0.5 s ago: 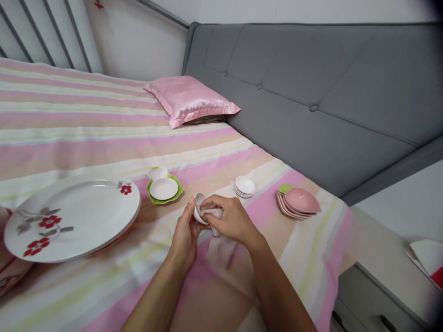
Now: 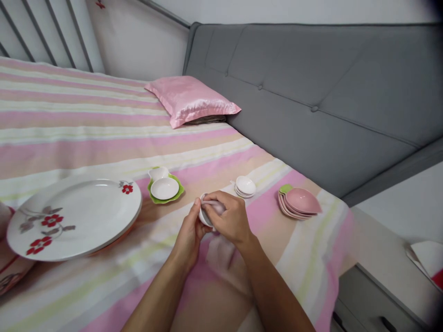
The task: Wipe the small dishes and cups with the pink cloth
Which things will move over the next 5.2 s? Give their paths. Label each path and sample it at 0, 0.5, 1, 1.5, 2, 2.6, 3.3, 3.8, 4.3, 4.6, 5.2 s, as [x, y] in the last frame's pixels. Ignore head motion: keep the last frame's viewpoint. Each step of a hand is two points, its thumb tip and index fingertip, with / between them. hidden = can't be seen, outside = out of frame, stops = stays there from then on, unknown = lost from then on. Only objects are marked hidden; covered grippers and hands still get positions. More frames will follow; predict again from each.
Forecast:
small white dish: [206, 211] [210, 212] [205, 209] [207, 210] [206, 209] [205, 211] [207, 209] [208, 203] [214, 206] stops
pink cloth: [221, 249] [223, 250] [221, 245] [222, 248] [222, 245] [221, 249] [222, 248] [223, 242] [229, 235] [230, 230] [226, 236]
left hand: [202, 200]/[212, 201] [207, 203]/[218, 204] [200, 200]/[211, 202] [203, 200]/[213, 201] [202, 200]/[212, 204] [201, 199]/[211, 201] [205, 202]/[213, 204] [217, 214]/[205, 189] [223, 224]/[213, 189] [223, 222]/[213, 190] [224, 219]/[216, 191]
right hand: [207, 203]/[202, 202] [212, 207]/[211, 206] [208, 218]/[200, 217] [210, 204]/[203, 202] [212, 217]/[205, 216] [207, 203]/[200, 202] [213, 210]/[207, 207] [217, 210]/[210, 215] [222, 205]/[219, 211] [226, 196]/[222, 200] [222, 192]/[213, 185]

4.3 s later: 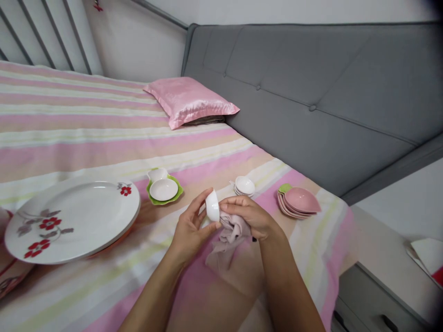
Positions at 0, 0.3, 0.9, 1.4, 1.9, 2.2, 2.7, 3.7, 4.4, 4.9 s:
small white dish: [213, 207] [213, 207] [214, 209] [214, 211] [213, 210] [214, 211] [213, 212] [208, 208] [195, 209] [191, 209]
pink cloth: [228, 236] [229, 230] [225, 237] [223, 239] [222, 240] [223, 240] [222, 239] [221, 241] [221, 245] [221, 246]
left hand: [222, 225]/[212, 190] [222, 222]/[212, 190] [223, 220]/[215, 191] [225, 222]/[218, 193] [218, 213]/[209, 193] [224, 222]/[209, 194] [224, 220]/[207, 195] [201, 204]/[206, 203] [189, 198]/[201, 200] [183, 198]/[201, 201]
right hand: [220, 206]/[218, 212] [225, 197]/[221, 201] [220, 193]/[212, 186] [222, 201]/[209, 202] [221, 208]/[206, 214] [219, 204]/[210, 211] [217, 199]/[213, 204] [212, 208]/[209, 211] [208, 222]/[202, 224] [210, 222]/[205, 225]

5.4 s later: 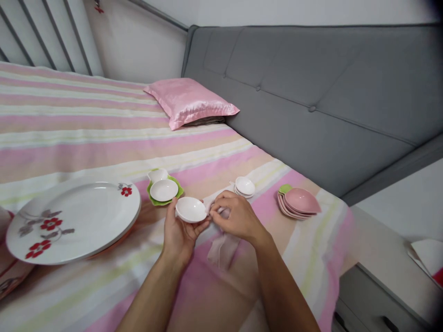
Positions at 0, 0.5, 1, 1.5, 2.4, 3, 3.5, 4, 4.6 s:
small white dish: [191, 210] [199, 216] [202, 220] [200, 219] [203, 220] [200, 219] [202, 222] [203, 220] [199, 219]
pink cloth: [221, 243] [222, 242] [220, 251] [219, 247] [220, 253] stops
left hand: [181, 199]/[195, 199] [192, 202]/[207, 206] [197, 203]/[212, 215] [194, 201]/[208, 215] [199, 203]/[212, 213] [196, 202]/[208, 215] [200, 203]/[211, 216] [199, 204]/[211, 217] [195, 202]/[206, 216]
right hand: [215, 212]/[211, 214] [212, 213]/[205, 206] [207, 212]/[202, 213] [209, 227]/[203, 225] [206, 209]/[204, 207] [209, 226]/[201, 227] [202, 212]/[196, 211] [211, 216]/[205, 216] [202, 226]/[194, 227]

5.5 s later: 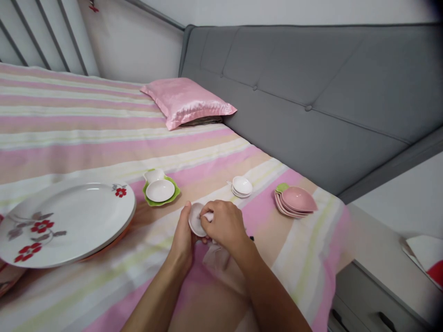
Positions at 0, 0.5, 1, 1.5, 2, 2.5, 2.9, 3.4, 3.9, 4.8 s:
small white dish: [199, 219] [197, 219] [187, 212] [199, 212] [203, 215] [205, 213] [206, 206] [195, 205] [195, 204] [202, 209]
pink cloth: [217, 255] [217, 251] [219, 246] [221, 229] [218, 238] [218, 239] [218, 236] [218, 228] [218, 231] [216, 237]
left hand: [194, 202]/[206, 218] [192, 202]/[202, 215] [177, 199]/[190, 199] [191, 200]/[204, 203] [203, 204]/[212, 205] [200, 204]/[208, 202] [208, 210]/[206, 206] [198, 209]/[198, 206] [198, 210]/[197, 207] [199, 215]/[203, 206]
right hand: [206, 217]/[202, 217] [206, 231]/[198, 234] [204, 221]/[203, 219] [222, 187]/[224, 185] [212, 199]/[201, 194] [212, 203]/[202, 196] [216, 195]/[209, 190] [218, 201]/[207, 187] [215, 200]/[204, 190] [213, 204]/[201, 195]

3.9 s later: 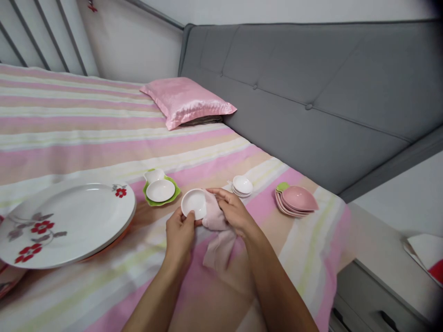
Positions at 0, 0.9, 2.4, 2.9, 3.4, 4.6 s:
small white dish: [195, 204] [202, 209] stops
left hand: [198, 209]/[197, 207] [200, 215]/[204, 205] [204, 214]/[206, 207] [202, 213]/[205, 207] [203, 215]/[206, 206] [205, 213]/[207, 210]
right hand: [215, 200]/[205, 190] [213, 204]/[202, 194] [214, 204]/[200, 197] [212, 203]/[203, 195] [215, 204]/[200, 197] [211, 201]/[206, 193]

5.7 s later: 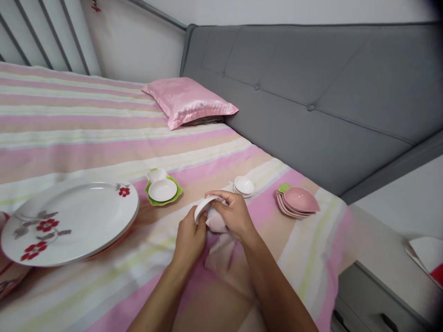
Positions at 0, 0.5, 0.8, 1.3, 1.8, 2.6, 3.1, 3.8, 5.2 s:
small white dish: [204, 207] [206, 209] [207, 205] [205, 208] [204, 214] [201, 208] [194, 205] [193, 187] [241, 184]
left hand: [205, 213]/[209, 208] [204, 218]/[210, 210] [206, 216]/[210, 208] [202, 217]/[208, 210] [201, 221]/[206, 212] [202, 211]/[204, 217] [201, 210]/[205, 218] unknown
right hand: [213, 202]/[205, 193] [219, 206]/[201, 199] [216, 201]/[209, 192] [219, 206]/[202, 197] [217, 213]/[196, 206] [220, 204]/[207, 193] [215, 195]/[211, 188] [202, 184]/[203, 193] [241, 190]/[239, 192]

